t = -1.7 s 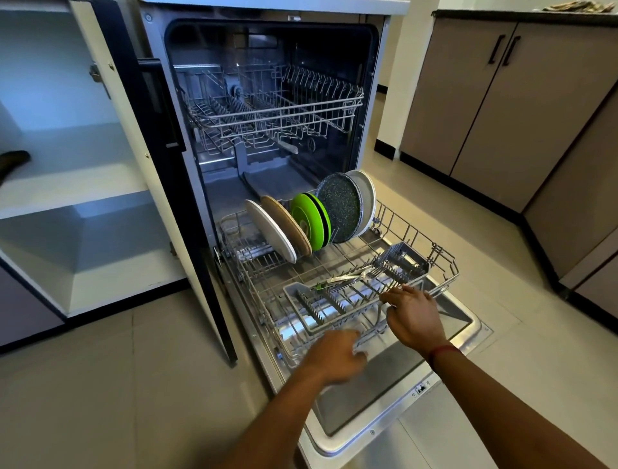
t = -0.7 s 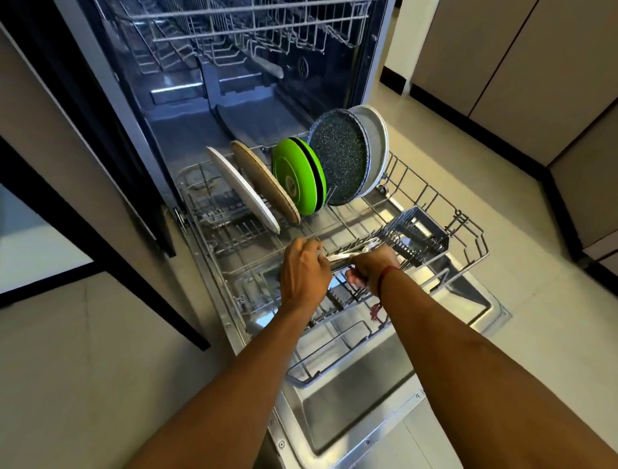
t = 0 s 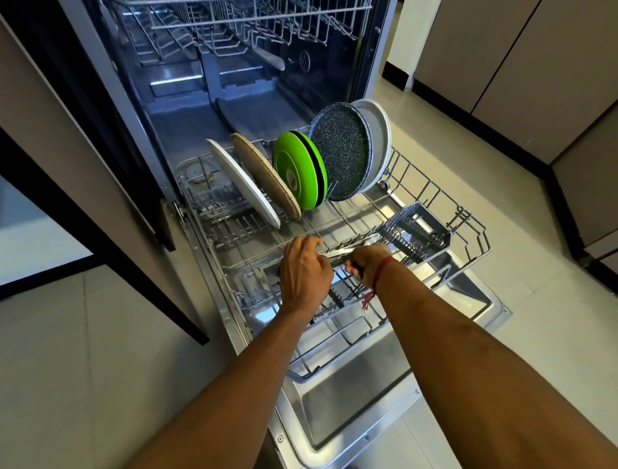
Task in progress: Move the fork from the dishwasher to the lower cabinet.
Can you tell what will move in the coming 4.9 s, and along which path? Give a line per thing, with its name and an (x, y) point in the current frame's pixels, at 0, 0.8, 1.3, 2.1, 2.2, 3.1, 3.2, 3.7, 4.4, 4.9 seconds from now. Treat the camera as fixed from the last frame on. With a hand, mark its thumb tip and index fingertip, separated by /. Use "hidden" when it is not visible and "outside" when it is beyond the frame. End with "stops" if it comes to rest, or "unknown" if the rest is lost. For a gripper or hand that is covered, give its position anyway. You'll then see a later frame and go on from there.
steel fork: hidden hidden hidden (372, 242) (371, 242) (364, 245) (350, 229) (298, 284) (121, 408) outside
steel fork: (352, 249) (355, 250) (378, 246) (405, 220) (404, 220) (396, 227) (395, 218) (353, 265) (158, 404) outside
left hand: (320, 256)/(320, 243) (321, 254)/(320, 242) (340, 259)/(349, 257) (341, 259)/(346, 258) (345, 258)/(349, 258) (354, 246)/(358, 252) (349, 238)/(357, 247) (301, 283)/(315, 276) (127, 412)/(145, 387) outside
right hand: (360, 260)/(354, 257) (358, 259)/(355, 256) (377, 247)/(372, 249) (404, 236)/(395, 227) (403, 237)/(395, 227) (396, 229)/(387, 227) (396, 222)/(386, 227) (354, 274)/(340, 293) (165, 412)/(124, 441) outside

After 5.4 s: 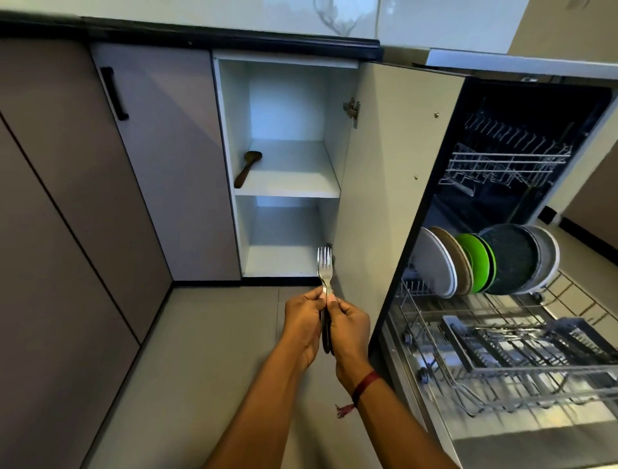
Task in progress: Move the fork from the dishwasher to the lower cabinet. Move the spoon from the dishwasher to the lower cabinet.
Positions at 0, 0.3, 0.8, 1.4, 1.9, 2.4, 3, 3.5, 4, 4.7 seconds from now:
steel fork: (325, 295) (313, 284) (285, 257) (262, 176) stops
steel fork: (327, 297) (314, 285) (286, 258) (262, 176) (261, 172) stops
left hand: (324, 299)/(335, 289) (310, 290)/(320, 280) (283, 258)/(292, 252) (259, 172)/(265, 174) (236, 180)/(240, 178) (226, 176)/(228, 185) (251, 220)/(256, 222) (317, 292)/(319, 286) (459, 367)/(465, 366) (507, 336)/(512, 332)
right hand: (331, 296)/(321, 295) (315, 287)/(305, 288) (286, 261)/(280, 259) (265, 179)/(258, 176) (258, 170)/(261, 174) (255, 171)/(261, 176) (278, 210)/(277, 207) (342, 302)/(337, 294) (476, 380)/(467, 369) (523, 353)/(512, 348)

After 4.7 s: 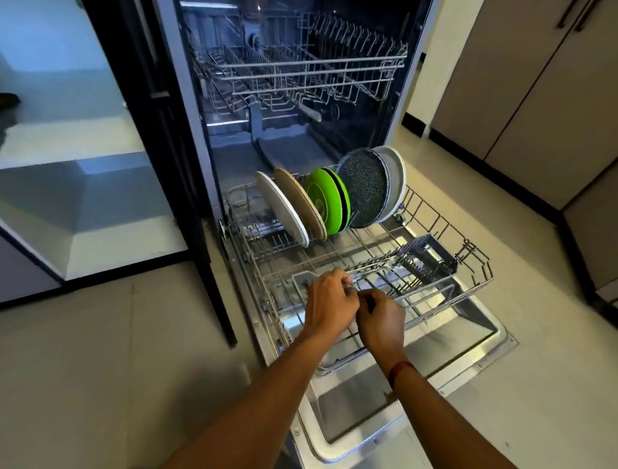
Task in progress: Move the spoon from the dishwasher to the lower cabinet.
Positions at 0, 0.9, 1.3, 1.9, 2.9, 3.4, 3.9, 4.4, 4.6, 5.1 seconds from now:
small steel spoon: hidden hidden hidden hidden (347, 246) (273, 298) (98, 337) outside outside outside
small steel spoon: hidden hidden (386, 265) (392, 265) (385, 242) (312, 282) (141, 342) (17, 242) outside outside
left hand: (348, 287)/(353, 281) (349, 278)/(353, 265) (356, 277)/(361, 269) (376, 276)/(372, 273) (344, 251)/(353, 265) (263, 312)/(275, 330) (95, 351)/(116, 371) outside outside outside
right hand: (366, 299)/(356, 296) (368, 276)/(368, 274) (382, 272)/(375, 275) (394, 269)/(384, 269) (393, 250)/(378, 264) (316, 293)/(299, 318) (154, 348)/(135, 378) (21, 245)/(6, 261) outside outside

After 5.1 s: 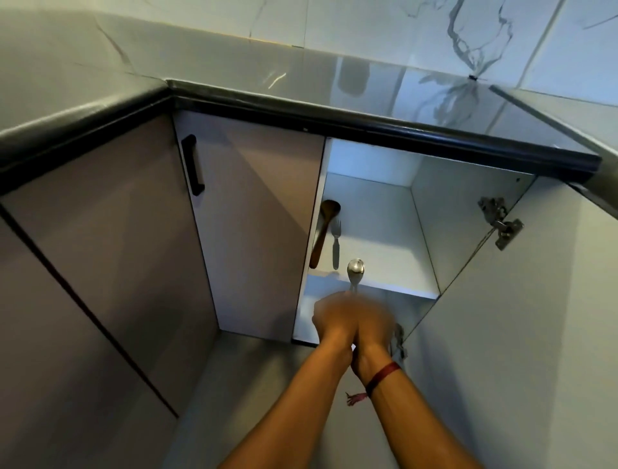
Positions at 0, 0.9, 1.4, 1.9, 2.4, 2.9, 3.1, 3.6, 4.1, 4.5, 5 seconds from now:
small steel spoon: (353, 288) (354, 257) (356, 256) (347, 251) stops
small steel spoon: (355, 288) (353, 259) (357, 258) (351, 239) (367, 243) (353, 249) (347, 246) stops
left hand: (347, 296)/(360, 302) (358, 263)/(362, 269) (355, 256)/(358, 265) (350, 256)/(350, 261) (346, 256)/(342, 257) (345, 242)/(342, 243) (346, 250)/(344, 247) (347, 252)/(342, 251) (359, 297)/(344, 272) (369, 381)/(356, 345) outside
right hand: (355, 299)/(347, 305) (361, 260)/(357, 270) (358, 259)/(352, 265) (348, 253)/(350, 254) (361, 254)/(357, 259) (353, 258)/(353, 260) (351, 264)/(349, 259) (352, 262)/(347, 258) (350, 290)/(357, 274) (356, 377)/(365, 346) outside

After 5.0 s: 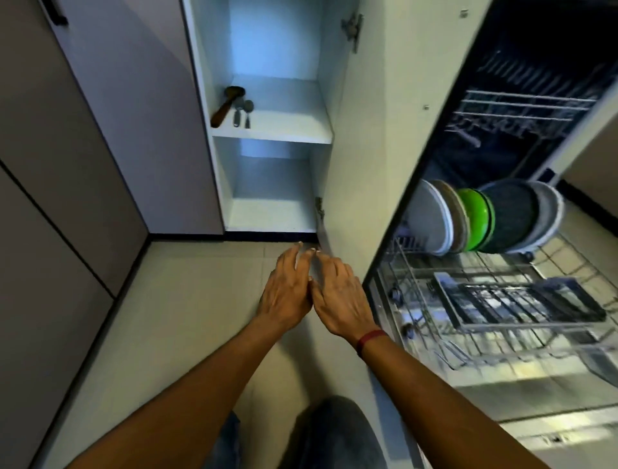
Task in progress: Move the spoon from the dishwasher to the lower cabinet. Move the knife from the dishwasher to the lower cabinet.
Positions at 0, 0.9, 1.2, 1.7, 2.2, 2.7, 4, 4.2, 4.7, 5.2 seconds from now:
steel table knife with red sticker: hidden hidden hidden hidden (493, 270) (489, 272) (452, 293) (423, 295) (356, 275) (289, 166)
steel table knife with red sticker: hidden hidden hidden hidden hidden hidden (457, 297) (428, 302) (363, 280) (291, 172)
left hand: (311, 290)/(310, 252) (481, 298)/(489, 284) (493, 286)/(494, 285) (489, 282)/(490, 281) (482, 275)/(480, 272) (477, 279)/(481, 281) (443, 312)/(453, 310) (414, 315)/(420, 312) (347, 295)/(349, 289) (285, 183)/(285, 182)
right hand: (310, 279)/(316, 257) (499, 298)/(494, 297) (516, 306)/(504, 307) (525, 307)/(515, 302) (500, 290)/(502, 300) (497, 289)/(501, 294) (453, 304)/(446, 305) (425, 308)/(418, 308) (360, 282)/(354, 283) (293, 173)/(289, 176)

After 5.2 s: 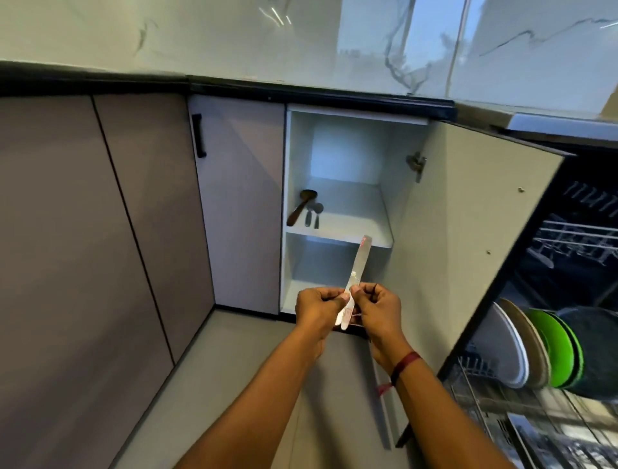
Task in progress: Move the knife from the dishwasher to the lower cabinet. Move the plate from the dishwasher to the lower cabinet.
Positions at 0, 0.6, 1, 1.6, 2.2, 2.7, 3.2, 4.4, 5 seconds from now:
steel table knife with red sticker: (353, 280) (335, 232) (332, 220) (337, 218) (341, 218) (346, 228) (349, 231) (360, 232) (360, 232)
steel table knife with red sticker: (354, 286) (335, 233) (333, 221) (338, 219) (342, 219) (346, 228) (349, 231) (360, 232) (360, 232)
left hand: (348, 296)/(348, 294) (333, 238)/(332, 241) (331, 232)/(331, 232) (318, 212)/(319, 215) (327, 218)/(326, 218) (333, 225)/(329, 226) (325, 230)/(326, 232) (352, 295)/(342, 270) (466, 378)/(470, 346)
right hand: (356, 288)/(352, 290) (334, 236)/(332, 237) (333, 227)/(332, 228) (353, 223)/(350, 224) (355, 228)/(355, 224) (364, 230)/(361, 229) (365, 233)/(365, 234) (372, 304)/(374, 281) (466, 422)/(482, 386)

